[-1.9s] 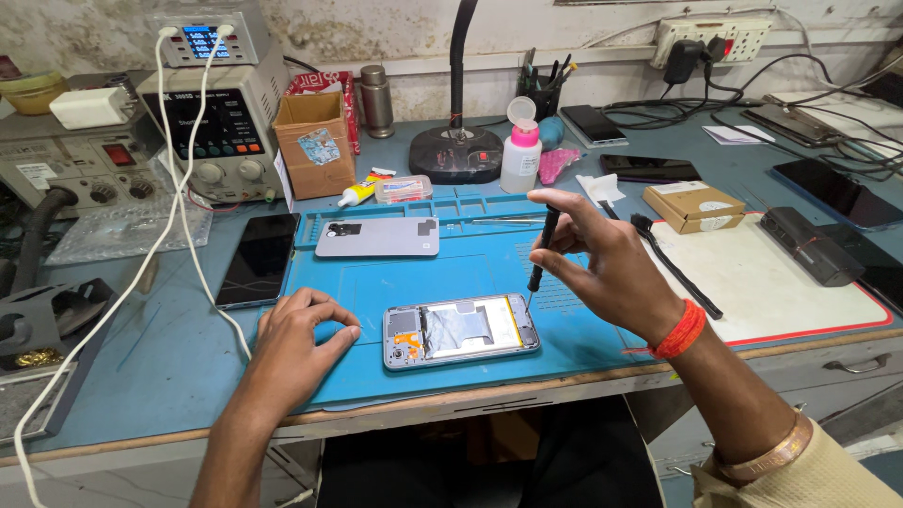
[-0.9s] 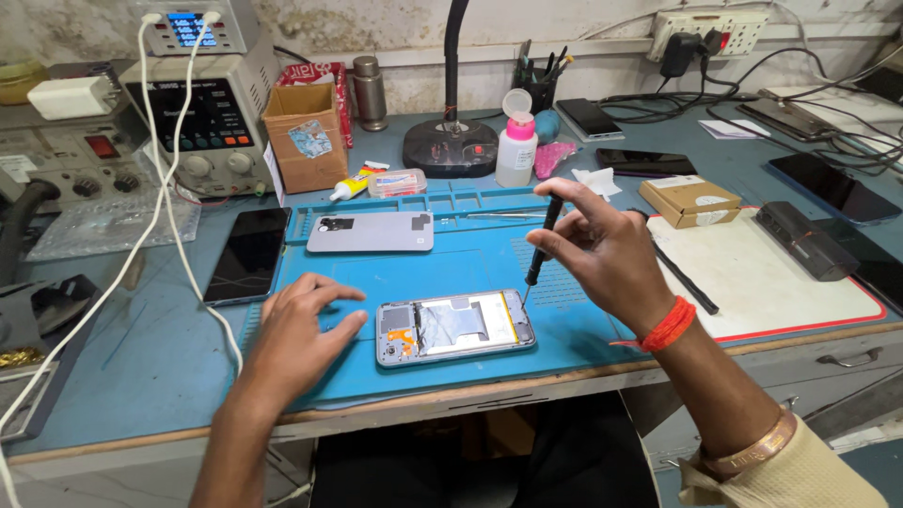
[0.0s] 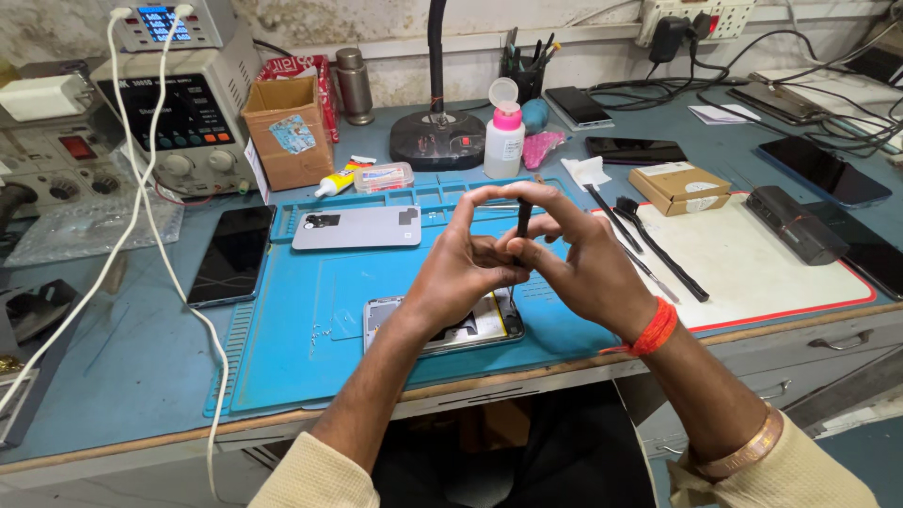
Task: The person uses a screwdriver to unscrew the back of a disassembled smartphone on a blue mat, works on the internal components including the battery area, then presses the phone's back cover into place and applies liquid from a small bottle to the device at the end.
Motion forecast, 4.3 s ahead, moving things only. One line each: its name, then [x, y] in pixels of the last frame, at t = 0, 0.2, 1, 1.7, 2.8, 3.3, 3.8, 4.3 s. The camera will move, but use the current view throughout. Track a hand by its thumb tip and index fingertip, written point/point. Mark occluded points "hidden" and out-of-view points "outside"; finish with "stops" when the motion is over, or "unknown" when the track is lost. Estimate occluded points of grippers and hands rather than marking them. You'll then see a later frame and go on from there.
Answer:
black precision screwdriver: [519, 240] [519, 239] [520, 236] [523, 243] [521, 243] [529, 234] [530, 270] [527, 276]
left hand: [525, 274]/[502, 196] [531, 268]/[502, 207] [539, 274]/[504, 214] [525, 284]/[518, 214] [499, 294]/[506, 243] [504, 312]/[500, 301] [400, 313]/[393, 312] [332, 325]/[332, 319]
right hand: [512, 250]/[505, 194] [510, 247]/[508, 187] [508, 246]/[505, 191] [523, 245]/[510, 183] [522, 248]/[505, 185] [527, 242]/[522, 167] [525, 280]/[515, 211] [518, 283]/[509, 224]

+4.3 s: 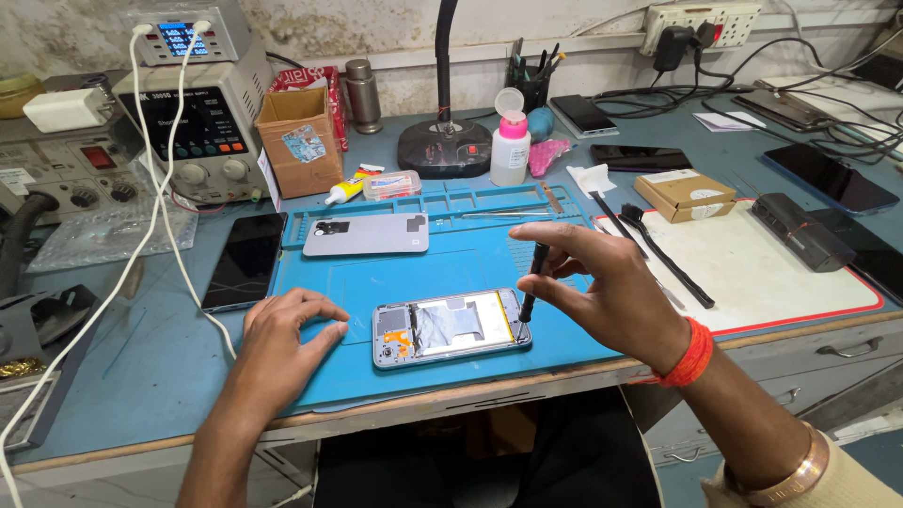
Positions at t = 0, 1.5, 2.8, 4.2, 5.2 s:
black precision screwdriver: [533, 282] [524, 275] [525, 277] [580, 247] [562, 276]
left hand: [340, 330]/[340, 324] [538, 313]/[519, 245] [535, 332]/[526, 274] [350, 311]/[348, 304] [358, 327]/[353, 319]
right hand: [525, 289]/[515, 231] [519, 289]/[503, 225] [520, 288]/[506, 223] [578, 248]/[594, 222] [561, 284]/[546, 267]

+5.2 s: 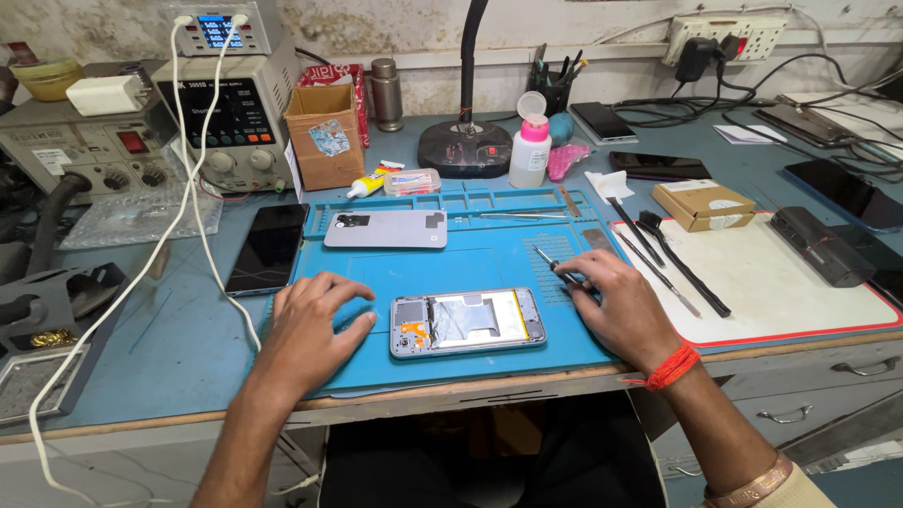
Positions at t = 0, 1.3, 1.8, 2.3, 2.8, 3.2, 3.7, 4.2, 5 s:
opened smartphone without back cover: [467, 322] [473, 320] [451, 251] [453, 252] [458, 254] [457, 254] [456, 253] [458, 252] [483, 256]
left hand: [370, 321]/[366, 313] [506, 360]/[499, 294] [489, 306]/[436, 201] [495, 298]/[427, 196] [498, 305]/[433, 198] [499, 303]/[434, 195] [499, 298]/[432, 193] [499, 295]/[434, 194] [514, 310]/[483, 200]
right hand: [573, 289]/[559, 271] [530, 259]/[527, 235] [467, 218]/[454, 202] [463, 215]/[468, 211] [484, 185]/[475, 173] [469, 193]/[462, 176] [462, 196]/[452, 183] [456, 190]/[442, 181] [518, 151]/[518, 136]

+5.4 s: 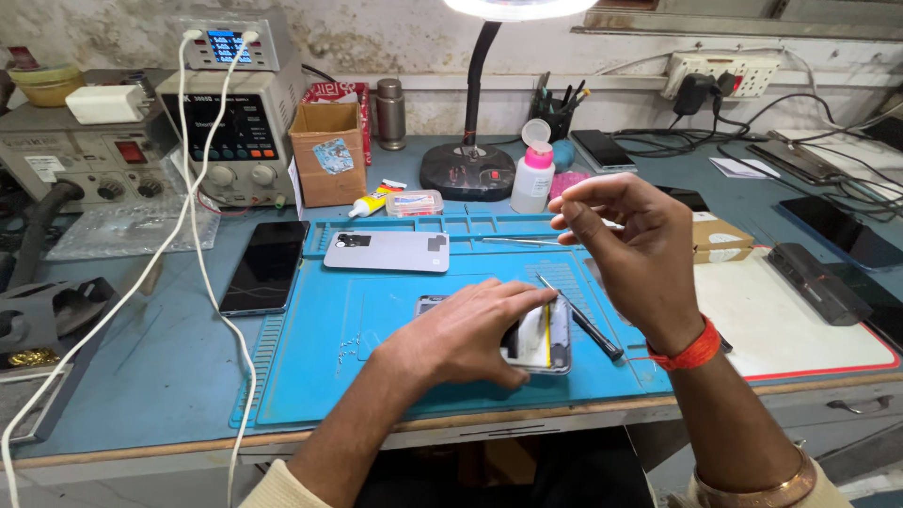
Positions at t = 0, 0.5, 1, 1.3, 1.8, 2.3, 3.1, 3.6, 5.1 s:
opened smartphone without back cover: [499, 334] [482, 353] [482, 353] [482, 353] [482, 353] [476, 351] [463, 349] [462, 348] [463, 360]
small SIM card tray: hidden hidden hidden hidden hidden hidden [542, 313] [551, 315] [348, 279]
left hand: [517, 382]/[555, 288] [510, 336]/[494, 279] [436, 302]/[432, 295] [331, 289]/[326, 292] [435, 350]/[429, 291] [508, 396]/[510, 322] [507, 395]/[522, 325] [507, 395]/[518, 325] [341, 281]/[330, 281]
right hand: [567, 209]/[565, 199] [519, 281]/[516, 275] [491, 314]/[486, 292] [531, 320]/[526, 296] [571, 317]/[565, 303] [557, 310]/[551, 293] [542, 322]/[536, 313] [561, 314]/[548, 311] [565, 296]/[567, 278]

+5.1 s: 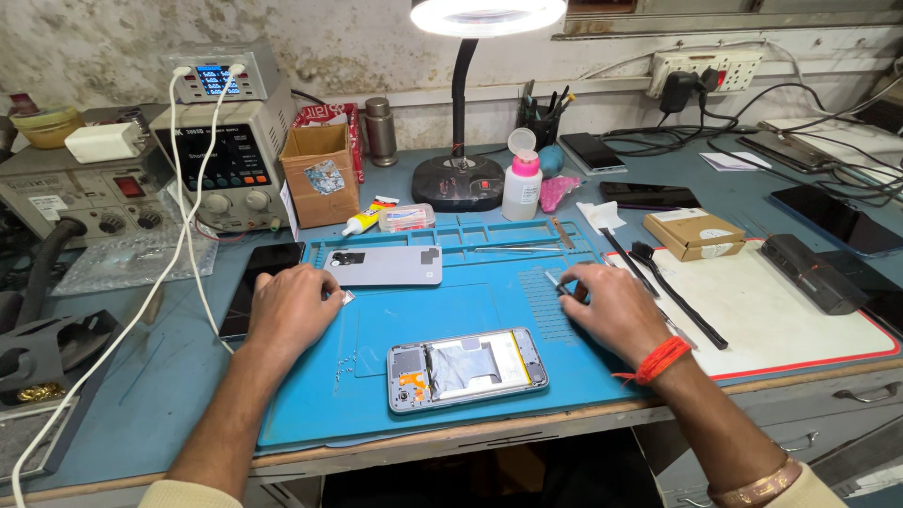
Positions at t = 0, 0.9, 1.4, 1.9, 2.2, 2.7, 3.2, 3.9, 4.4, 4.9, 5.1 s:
opened smartphone without back cover: [467, 370] [473, 368] [478, 334] [468, 322] [467, 325] [470, 331] [471, 331] [466, 333] [467, 333] [468, 338] [467, 340]
left hand: [342, 298]/[332, 299] [498, 408]/[498, 344] [483, 347]/[486, 293] [502, 370]/[502, 264] [500, 375]/[505, 269] [501, 379]/[517, 282] [503, 375]/[519, 283] [498, 379]/[510, 287] [498, 377]/[510, 289] [500, 384]/[516, 293] [497, 390]/[518, 302]
right hand: [564, 299]/[566, 281] [554, 344]/[528, 320] [530, 348]/[524, 324] [548, 344]/[526, 332] [542, 350]/[522, 339] [545, 360]/[530, 349] [548, 360]/[535, 347] [544, 369]/[523, 349] [544, 369]/[524, 350] [545, 370]/[526, 357] [544, 378]/[530, 368]

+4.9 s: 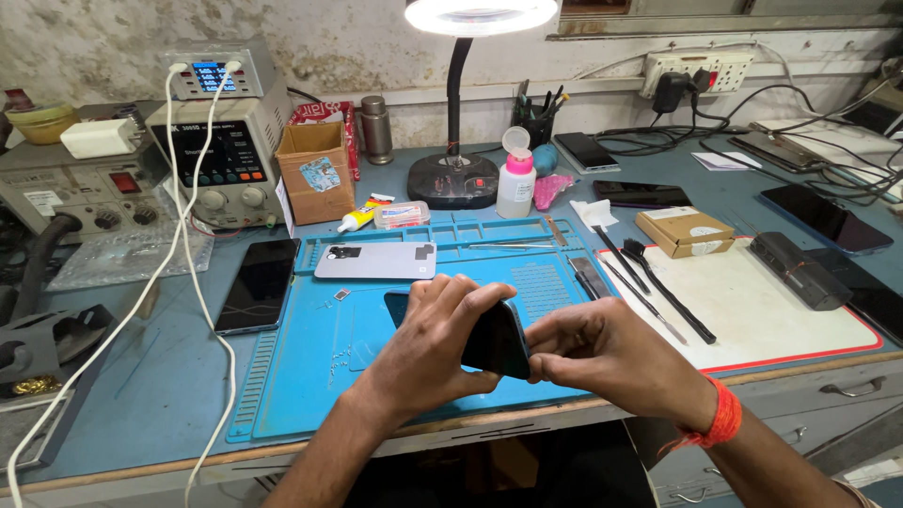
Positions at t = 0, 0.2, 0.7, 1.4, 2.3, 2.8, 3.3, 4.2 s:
left hand: [494, 380]/[510, 290] [491, 385]/[511, 298] [491, 379]/[510, 292] [492, 375]/[513, 288] [514, 381]/[524, 273] [518, 388]/[540, 288] [522, 375]/[557, 297] [523, 366]/[551, 298]
right hand: [538, 365]/[519, 353] [538, 373]/[524, 363] [535, 363]/[522, 353] [537, 355]/[525, 340] [545, 327]/[532, 297] [561, 339]/[545, 324] [567, 348]/[577, 338] [571, 351]/[563, 342]

